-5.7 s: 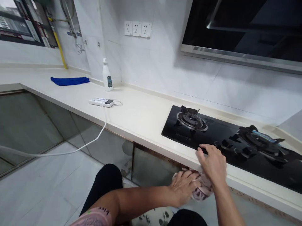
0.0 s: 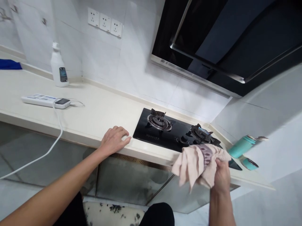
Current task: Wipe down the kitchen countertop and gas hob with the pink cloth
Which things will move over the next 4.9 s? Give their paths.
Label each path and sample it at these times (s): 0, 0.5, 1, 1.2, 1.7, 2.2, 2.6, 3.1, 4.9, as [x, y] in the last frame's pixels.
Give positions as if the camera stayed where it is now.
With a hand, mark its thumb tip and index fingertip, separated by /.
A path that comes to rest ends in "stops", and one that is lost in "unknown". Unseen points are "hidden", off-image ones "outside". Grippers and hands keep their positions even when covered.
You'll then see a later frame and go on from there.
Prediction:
pink cloth: [200, 164] [191, 155] [168, 143] [169, 136] [161, 145] [145, 123] [137, 111] [114, 103] [133, 110]
left hand: [128, 136]/[127, 136] [129, 137]/[128, 137] [124, 136]/[124, 136] [117, 130]/[117, 129] [120, 131]/[119, 129] [119, 135]/[119, 131] [111, 140]/[111, 134] [97, 129]/[95, 122] [94, 123]/[94, 120]
right hand: [211, 162]/[209, 154] [188, 149]/[194, 149] [170, 137]/[169, 137] [169, 132]/[169, 132] [156, 144]/[158, 137] unknown

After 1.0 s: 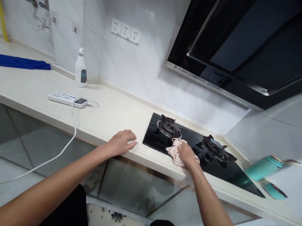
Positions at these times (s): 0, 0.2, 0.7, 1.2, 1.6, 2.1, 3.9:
pink cloth: [178, 153] [179, 145] [171, 154] [155, 128] [147, 115] [126, 105] [143, 114]
left hand: [135, 141]/[135, 140] [129, 133]/[128, 133] [132, 134]/[131, 133] [130, 139]/[131, 135] [122, 143]/[123, 137] [110, 130]/[109, 124] [108, 124]/[109, 121]
right hand: [180, 146]/[179, 146] [179, 140]/[179, 141] [166, 152]/[167, 145] unknown

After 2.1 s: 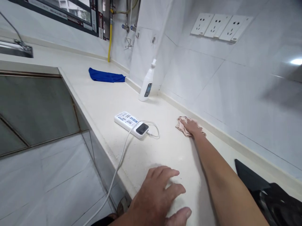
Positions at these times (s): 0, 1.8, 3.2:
pink cloth: [187, 126] [215, 149] outside
left hand: [184, 209]/[185, 194] [182, 192]/[181, 180] [175, 175]/[175, 171]
right hand: [181, 120]/[186, 119] [212, 146]/[216, 145] outside

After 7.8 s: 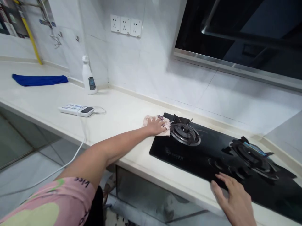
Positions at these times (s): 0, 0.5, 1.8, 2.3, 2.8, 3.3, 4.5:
pink cloth: [158, 125] [164, 153] [200, 152] [215, 143] [198, 128] hidden [186, 161]
left hand: [167, 130]/[166, 124] [180, 166]/[180, 150] [144, 152]/[144, 149] [143, 154]/[145, 152] [144, 155]/[148, 149] [144, 153]/[147, 148] [145, 151]/[145, 149]
right hand: [214, 184]/[216, 178] [224, 180]/[221, 172] [202, 153]/[203, 150] [212, 141]/[212, 138] [195, 125]/[192, 124] unknown

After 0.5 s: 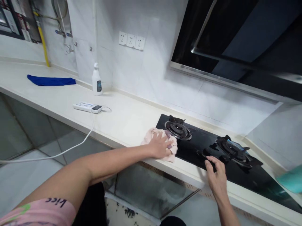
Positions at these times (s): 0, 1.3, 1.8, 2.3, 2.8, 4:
pink cloth: [161, 144] [190, 144] [204, 139] [191, 127] hidden [179, 150]
left hand: [173, 152]/[174, 142] [145, 141]/[145, 140] [144, 143]/[146, 142] [144, 144]/[148, 140] [145, 142]/[147, 139] [146, 140]/[145, 140]
right hand: [206, 161]/[205, 157] [192, 145]/[193, 143] [202, 137]/[202, 136] [188, 125]/[186, 124] unknown

